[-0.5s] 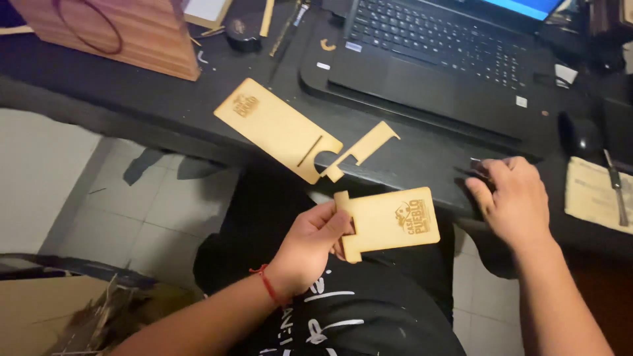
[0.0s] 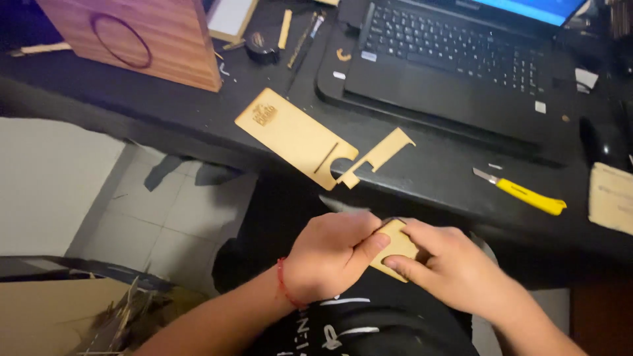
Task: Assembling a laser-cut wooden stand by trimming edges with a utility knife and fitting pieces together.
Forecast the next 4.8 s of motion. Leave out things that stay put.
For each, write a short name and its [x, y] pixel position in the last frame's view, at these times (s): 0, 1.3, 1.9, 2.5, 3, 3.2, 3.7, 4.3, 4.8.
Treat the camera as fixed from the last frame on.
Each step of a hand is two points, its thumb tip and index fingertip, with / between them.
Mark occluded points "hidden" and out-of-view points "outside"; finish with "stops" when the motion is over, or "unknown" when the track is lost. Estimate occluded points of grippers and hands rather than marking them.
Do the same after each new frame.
short notched wooden piece with engraved logo: [394, 249] [445, 249] [395, 243] [400, 245] [407, 246] [411, 246] [418, 258] stops
long slotted wooden panel: [296, 136] [262, 164] [288, 247] [296, 287] [323, 269] [351, 237] [372, 236] [363, 235] [357, 243]
left hand: [384, 237]/[360, 246] [282, 183]/[293, 181] [326, 305]/[350, 187] [348, 241]/[337, 198] [356, 278]/[362, 210] [372, 311]/[372, 208] [364, 310]/[368, 190] [383, 305]/[369, 196] [383, 317]/[369, 202]
right hand: [389, 261]/[390, 246] [469, 254]/[470, 231] [414, 270]/[427, 229] [417, 273]/[435, 235] [419, 271]/[435, 233] [424, 262]/[436, 232] [436, 276]/[441, 244] [443, 292]/[438, 250] [438, 290]/[438, 248]

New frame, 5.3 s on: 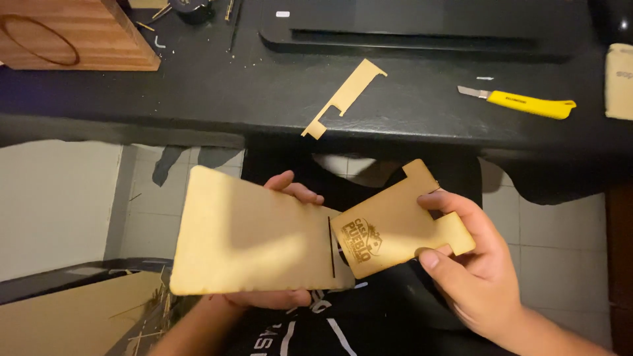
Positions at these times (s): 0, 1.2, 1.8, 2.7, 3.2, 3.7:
short notched wooden piece with engraved logo: [395, 222] [386, 224] [390, 221] [392, 209] stops
long slotted wooden panel: [262, 235] [258, 261] [264, 226] [277, 202] stops
left hand: [301, 298]/[285, 177] [311, 305]/[280, 192] [309, 281]/[291, 180] [315, 252]/[307, 170] stops
right hand: [422, 252]/[425, 203] [414, 249]/[415, 211] [389, 257]/[407, 221] [375, 233]/[418, 141] [380, 234]/[419, 146] [384, 240]/[425, 148]

